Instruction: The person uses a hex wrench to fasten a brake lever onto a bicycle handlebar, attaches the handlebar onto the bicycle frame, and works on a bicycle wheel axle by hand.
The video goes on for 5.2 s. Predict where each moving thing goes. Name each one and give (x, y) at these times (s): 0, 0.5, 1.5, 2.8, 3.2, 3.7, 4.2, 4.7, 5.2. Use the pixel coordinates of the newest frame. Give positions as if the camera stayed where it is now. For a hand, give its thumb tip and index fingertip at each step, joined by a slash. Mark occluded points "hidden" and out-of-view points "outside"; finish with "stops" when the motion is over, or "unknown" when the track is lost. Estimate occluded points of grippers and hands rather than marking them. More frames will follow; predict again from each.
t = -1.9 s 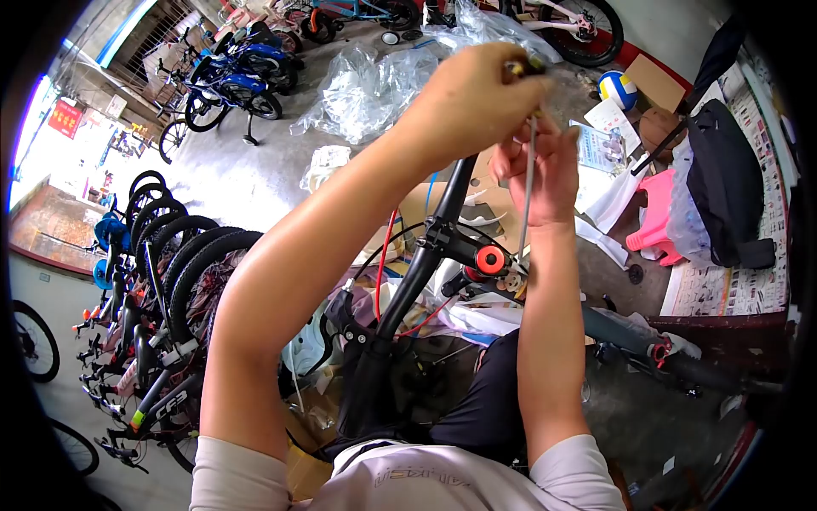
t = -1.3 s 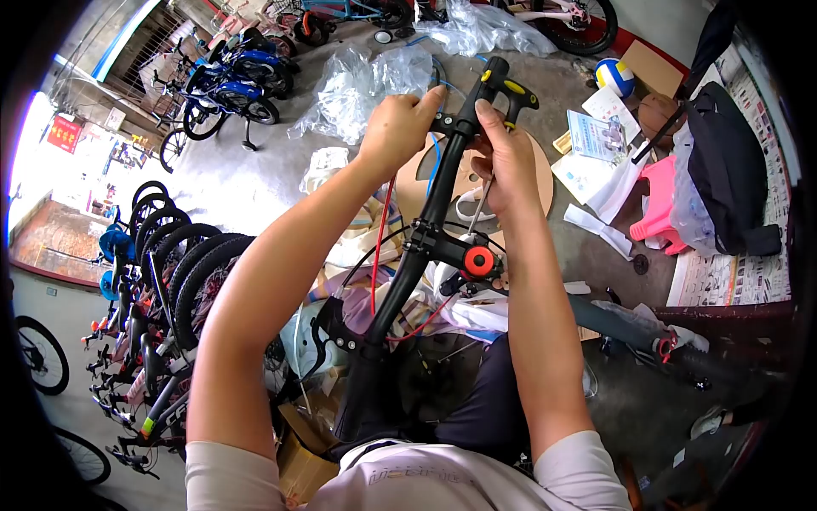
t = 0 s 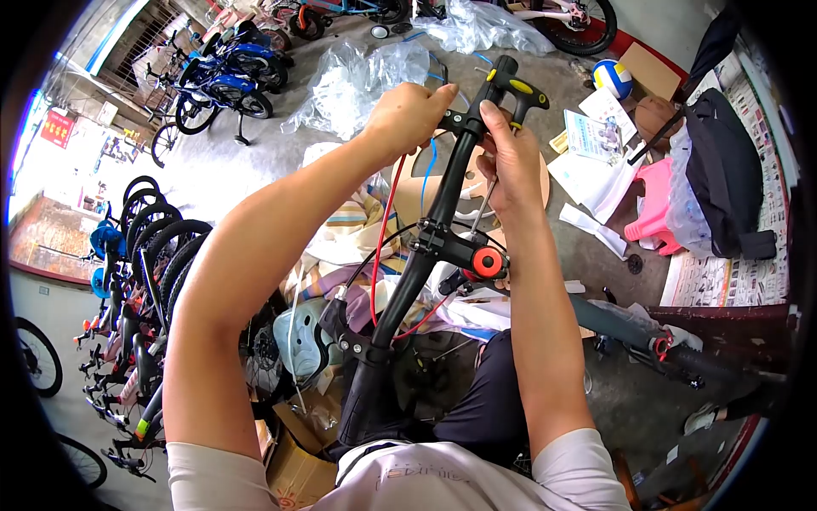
black and yellow T-handle hex wrench: (521, 106) (522, 107) (523, 105) (526, 99) (529, 101) (550, 91) (420, 335) (334, 372) (315, 379)
dark grey bicycle with black handlebar: (475, 275) (476, 274) (470, 272) (470, 272) (472, 272) (459, 279) (431, 301) (411, 305) (401, 305)
left hand: (453, 88)/(430, 131) (453, 92)/(427, 137) (325, 289)/(338, 295) (341, 328)/(358, 322) (348, 333)/(357, 325) (345, 325)/(366, 319) stops
right hand: (486, 105)/(482, 117) (486, 104)/(484, 114) (490, 104)/(488, 117) (484, 105)/(487, 120) (491, 99)/(490, 123) (546, 105)/(537, 116) (417, 347)/(425, 323) (365, 370)/(365, 346) (365, 374)/(348, 348)

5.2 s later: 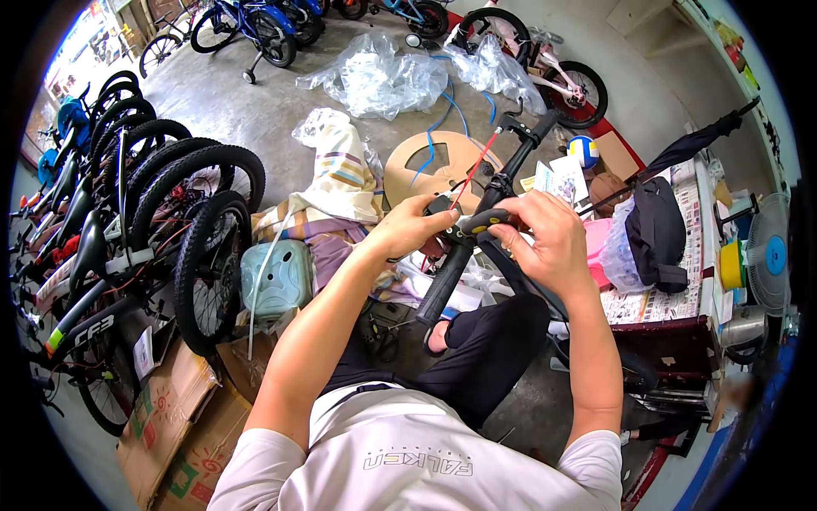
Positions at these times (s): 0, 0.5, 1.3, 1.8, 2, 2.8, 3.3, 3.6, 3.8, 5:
black and yellow T-handle hex wrench: (485, 221) (485, 217) (487, 219) (485, 220) (486, 220) (562, 280) (416, 326) (418, 317) stops
dark grey bicycle with black handlebar: (504, 207) (503, 206) (500, 206) (497, 207) (497, 206) (509, 231) (518, 229) (517, 224) (517, 224) (525, 222)
left hand: (460, 213)/(449, 220) (459, 214)/(448, 217) (456, 213)/(445, 219) (457, 213)/(444, 218) (458, 214)/(445, 219) (406, 197)/(401, 193) (445, 308)/(458, 276) (448, 306)/(455, 263) (452, 304)/(450, 261) (433, 259)/(445, 221)
right hand: (497, 234)/(502, 209) (498, 226)/(507, 174) (496, 227)/(505, 176) (494, 229)/(500, 181) (492, 228)/(499, 181) (541, 280)/(539, 269) (416, 309)/(416, 307) (421, 301)/(430, 304) (442, 253)/(461, 259) (441, 291)/(435, 298)

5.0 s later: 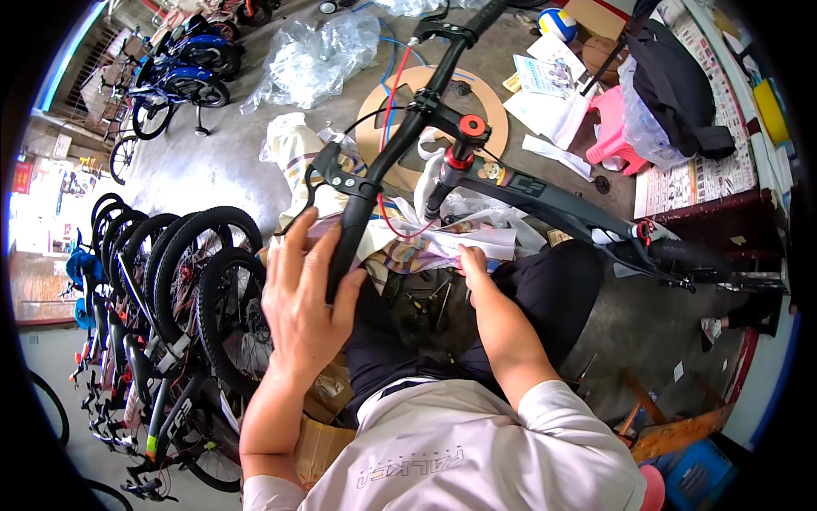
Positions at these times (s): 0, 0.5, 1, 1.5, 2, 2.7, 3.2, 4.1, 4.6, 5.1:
white foam wrapping sheet: (428, 181) (428, 181) (428, 181) (428, 181) (428, 181) (428, 196) (465, 229) (436, 196) (434, 197) (453, 216)
left hand: (349, 273)/(332, 228) (428, 157)/(450, 103) (417, 138)/(464, 112) (428, 135)/(472, 115) (418, 133)/(453, 109) (417, 137)/(455, 108) (418, 136)/(460, 110) (437, 135)/(476, 110) (437, 135)/(467, 106) (418, 134)/(459, 108)
right hand: (458, 244)/(456, 254) (434, 224)/(437, 218) (440, 219)/(443, 221) (438, 223)/(434, 227) (437, 223)/(437, 230) (417, 239)/(417, 246) (494, 211)/(487, 212) (472, 177)/(466, 173) (452, 184)/(447, 183) (471, 213)/(466, 212)

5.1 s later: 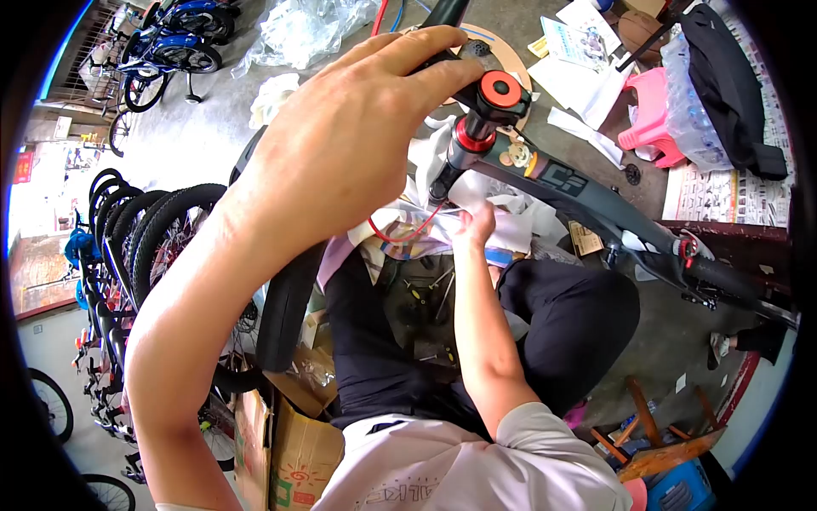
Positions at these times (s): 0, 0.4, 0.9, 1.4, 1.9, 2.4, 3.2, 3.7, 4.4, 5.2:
white foam wrapping sheet: (462, 202) (524, 234) (610, 63) (578, 63) (500, 6) (500, 6) (500, 6) (500, 6) (500, 6) hidden
left hand: (401, 103)/(475, 61) (441, 131)/(476, 57) (225, 181)/(224, 165) (425, 146)/(420, 139) (417, 183)/(427, 190) (416, 206)/(412, 206) (418, 140)/(397, 135) (414, 163)/(405, 161) (413, 143)/(406, 142) (427, 137)/(422, 138)
right hand: (484, 197)/(478, 195) (605, 232)/(604, 267) (579, 81)/(590, 74) (545, 78)/(548, 76) (557, 18)/(512, 8) (451, 65)/(445, 33) stops

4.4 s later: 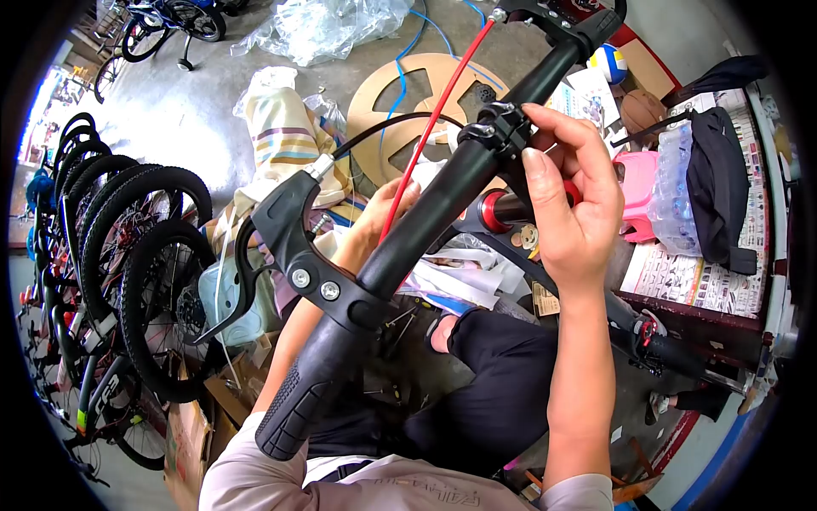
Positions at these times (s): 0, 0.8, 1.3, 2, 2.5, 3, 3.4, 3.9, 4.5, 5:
small white foam wrapping strip: hidden hidden hidden hidden hidden (421, 256) (397, 80) (436, 150) stops
left hand: (412, 186)/(403, 182) (426, 182)/(419, 180) (428, 183)/(421, 181) (432, 195)/(426, 190) (433, 225)/(430, 204) (412, 166)/(400, 149) (414, 85)/(401, 75) (387, 200)/(375, 188) (407, 296)/(411, 277) (399, 330)/(400, 316)
right hand: (527, 155)/(531, 119) (525, 157)/(532, 121) (530, 156)/(531, 115) (533, 154)/(531, 116) (535, 143)/(534, 109) (533, 153)/(534, 116) (544, 157)/(540, 113) (546, 156)/(541, 110) (531, 147)/(538, 120) (542, 164)/(556, 119)

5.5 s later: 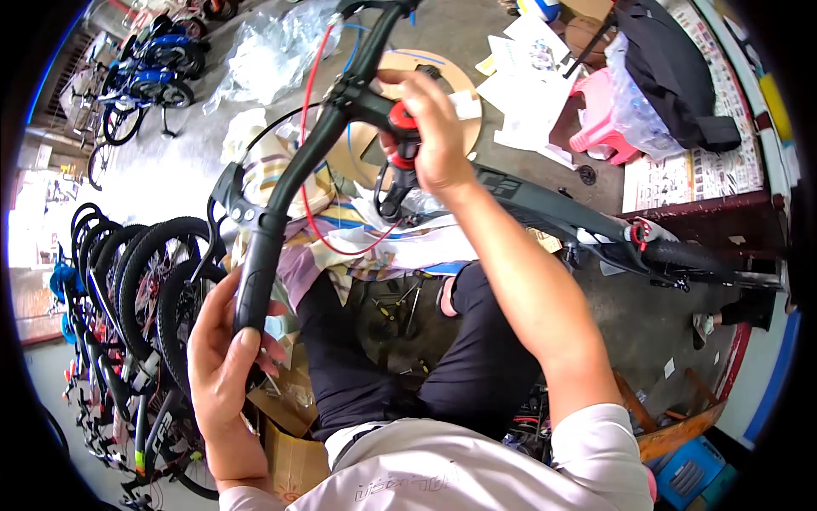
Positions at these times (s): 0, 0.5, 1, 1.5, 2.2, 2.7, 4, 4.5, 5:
dark grey bicycle with black handlebar: (406, 166) (451, 53) (466, 14) (468, 16) (505, 74) stops
bicycle wheel with knobby black tire: (204, 326) (204, 326) (204, 326) (204, 326) (204, 326) (192, 345) (366, 205) (374, 199) (373, 197)
left hand: (252, 328)/(246, 274) (257, 96)/(256, 82) outside outside (168, 344)/(137, 344) (173, 358)/(155, 357) (349, 216)/(310, 182) (363, 201)/(324, 167) (360, 193)/(324, 160)
right hand: (407, 86)/(379, 87) outside outside outside (358, 188)/(353, 173) (371, 228)/(373, 204) (427, 191)/(436, 169) (405, 198)/(409, 203) (417, 185)/(410, 199)

